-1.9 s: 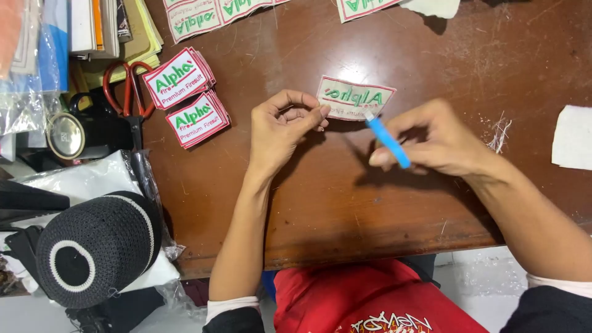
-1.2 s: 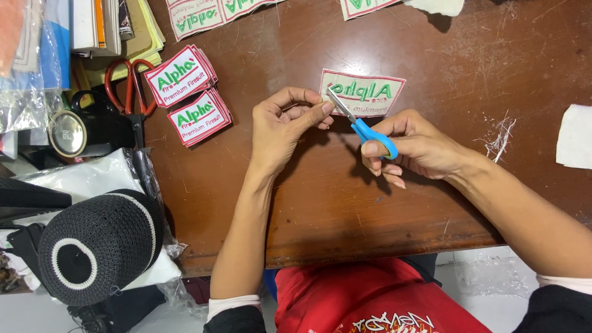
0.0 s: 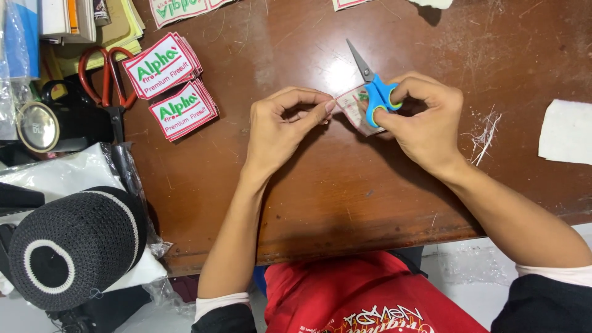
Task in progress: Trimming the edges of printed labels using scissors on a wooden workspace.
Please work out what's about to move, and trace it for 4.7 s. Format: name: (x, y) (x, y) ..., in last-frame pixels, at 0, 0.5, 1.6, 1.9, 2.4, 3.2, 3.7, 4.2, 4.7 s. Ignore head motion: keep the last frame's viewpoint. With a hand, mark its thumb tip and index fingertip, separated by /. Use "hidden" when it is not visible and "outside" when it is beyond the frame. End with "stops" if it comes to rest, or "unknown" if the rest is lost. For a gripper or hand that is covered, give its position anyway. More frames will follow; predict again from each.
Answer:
blue-handled scissors: (373, 84) (379, 84) (348, 125) (349, 124) (349, 122) (392, 67) (448, 22) (376, 90) (393, 61)
red-bordered Alpha fabric label: (366, 108) (367, 107) (342, 86) (344, 88) (343, 90) (362, 95) (404, 53) (349, 114) (343, 100)
left hand: (330, 106)/(327, 99) (337, 105)/(338, 109) (307, 92)/(311, 94) (307, 94)/(312, 96) (307, 94)/(312, 93) (322, 98)/(327, 102) (346, 140)/(359, 97) (350, 119)/(348, 103) (328, 103)/(321, 87)
right hand: (376, 106)/(392, 109) (384, 103)/(397, 112) (354, 156)/(364, 166) (354, 153)/(364, 165) (355, 153)/(365, 164) (377, 94)/(390, 96) (413, 51)/(439, 63) (360, 114)/(383, 114) (369, 99)/(394, 102)

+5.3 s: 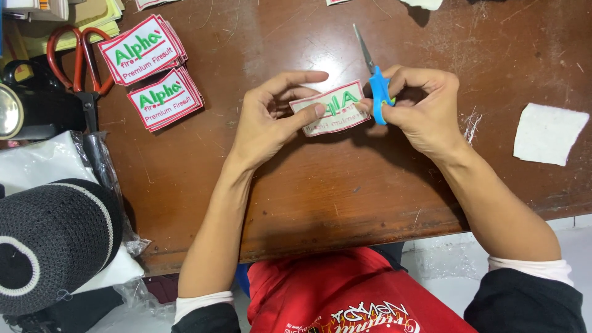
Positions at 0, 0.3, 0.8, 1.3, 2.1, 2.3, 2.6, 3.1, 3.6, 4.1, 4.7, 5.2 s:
blue-handled scissors: (376, 75) (373, 88) (339, 119) (340, 116) (339, 115) (338, 112) (341, 107) (391, 54) (370, 68) (378, 66) (372, 70) (363, 77)
red-bordered Alpha fabric label: (330, 109) (317, 90) (319, 86) (319, 83) (319, 80) (322, 80) (323, 80) (332, 95) (332, 105) (330, 109) (338, 110) (341, 115)
left hand: (325, 110)/(323, 79) (312, 87)/(303, 68) (312, 88)/(303, 72) (312, 86)/(301, 69) (309, 87)/(301, 72) (311, 86)/(300, 72) (311, 85)/(301, 72) (321, 95)/(311, 76) (329, 101)/(329, 90) (329, 102)/(327, 84) (338, 103)/(340, 98) (341, 109)/(340, 107)
right hand: (358, 108)/(383, 108) (352, 130)/(369, 132) (338, 147)/(351, 158) (344, 143)/(352, 160) (344, 140)/(353, 158) (341, 138)/(349, 157) (343, 135)/(349, 153) (363, 86)/(380, 92) (351, 100)/(382, 108) (354, 96)/(380, 100) (349, 97)/(375, 101) (361, 107)/(374, 106)

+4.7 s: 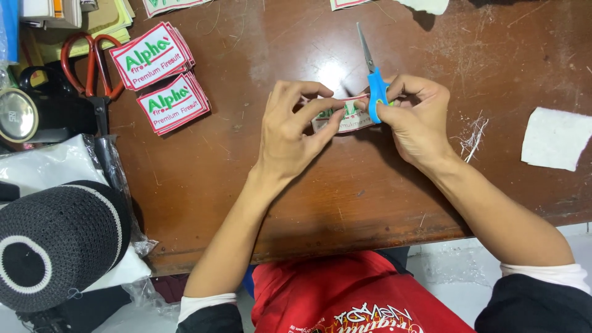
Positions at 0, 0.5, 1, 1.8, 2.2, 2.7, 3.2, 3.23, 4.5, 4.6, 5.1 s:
blue-handled scissors: (374, 75) (365, 82) (373, 75) (346, 125) (342, 120) (355, 117) (409, 51) (415, 47) (425, 46) (424, 45) (377, 73)
red-bordered Alpha fabric label: (340, 115) (343, 119) (347, 112) (324, 95) (324, 94) (318, 88) (361, 76) (368, 69) (373, 63) (373, 63) (331, 115)
left hand: (340, 108)/(341, 103) (343, 113)/(342, 111) (340, 108)/(339, 104) (309, 90)/(311, 87) (307, 87)/(310, 83) (301, 82)/(304, 80) (306, 93)/(310, 92) (303, 92)/(307, 92) (327, 121)/(320, 103) (318, 101)/(314, 95) (330, 116)/(326, 89)
right hand: (351, 101)/(377, 106) (363, 112)/(376, 110) (363, 106)/(378, 106) (343, 154)/(362, 161) (342, 145)/(357, 161) (349, 150)/(365, 152) (384, 79)/(407, 96) (388, 76)/(413, 95) (394, 68)/(426, 95) (393, 70)/(427, 95) (359, 108)/(380, 116)

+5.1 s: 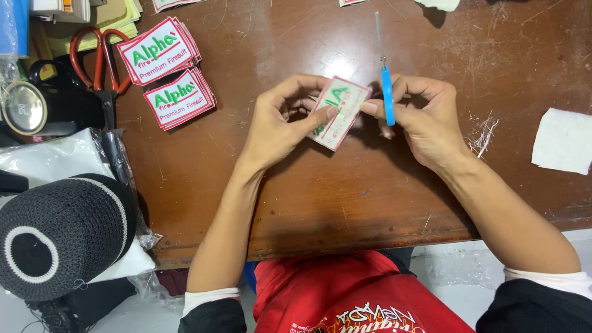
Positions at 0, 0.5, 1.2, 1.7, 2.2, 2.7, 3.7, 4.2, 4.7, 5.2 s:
blue-handled scissors: (385, 71) (376, 83) (352, 121) (353, 114) (390, 67) (379, 80) (384, 74) (383, 74) (380, 83) (375, 103)
red-bordered Alpha fabric label: (337, 113) (341, 118) (324, 105) (325, 103) (334, 118) (357, 120) (366, 117) (363, 117) stops
left hand: (335, 114)/(332, 86) (340, 106)/(338, 87) (316, 92)/(311, 76) (317, 92)/(313, 75) (330, 102)/(314, 70) (349, 109)/(355, 96) (345, 106)/(348, 103) (343, 104)/(344, 103) (343, 101)/(342, 102) (343, 99)/(348, 110)
right hand: (366, 107)/(386, 115) (355, 115)/(377, 123) (354, 146)/(359, 164) (355, 142)/(359, 158) (366, 107)/(388, 106) (363, 109)/(389, 109) (385, 105)/(402, 104) (385, 107)/(402, 106) (384, 109)/(402, 112) (377, 112)/(396, 124)

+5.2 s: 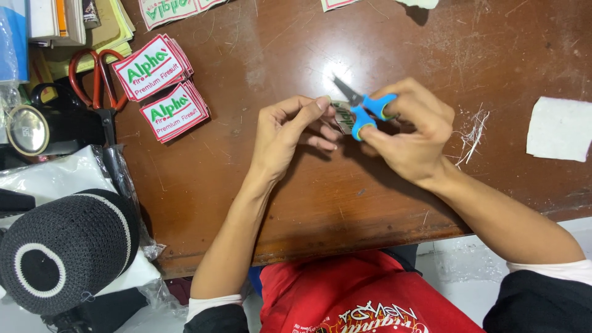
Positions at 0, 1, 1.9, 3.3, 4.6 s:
blue-handled scissors: (361, 104) (383, 82) (345, 117) (404, 45) (345, 125)
red-bordered Alpha fabric label: (346, 117) (337, 108) (329, 100) (369, 73) (311, 108)
left hand: (328, 102)/(335, 112) (310, 104)/(313, 101) (303, 94)/(307, 92) (306, 112)/(313, 100) (308, 99)/(303, 83)
right hand: (363, 113)/(383, 123) (357, 119)/(379, 112) (347, 144)/(358, 160) (383, 74)/(420, 88) (347, 153)/(364, 164)

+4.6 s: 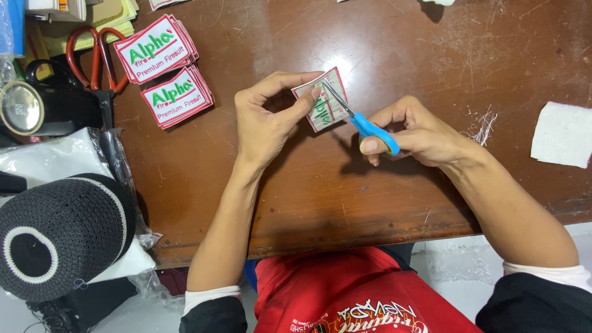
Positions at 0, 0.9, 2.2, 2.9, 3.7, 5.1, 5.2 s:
blue-handled scissors: (357, 119) (352, 118) (384, 74) (370, 85) (372, 107) (345, 119) (344, 118)
red-bordered Alpha fabric label: (323, 100) (320, 98) (365, 116) (365, 121) (332, 108) (336, 98) (337, 98)
left hand: (320, 90)/(316, 73) (318, 88)/(313, 71) (356, 107)/(353, 96) (350, 103)/(352, 101) (316, 89)/(318, 89) (310, 80)/(308, 76) (310, 80)/(308, 78)
right hand: (358, 148)/(374, 160) (354, 144)/(363, 155) (367, 105)/(400, 108) (371, 114)/(385, 109) (367, 144)/(384, 151) (351, 146)/(361, 167) (350, 144)/(361, 165)

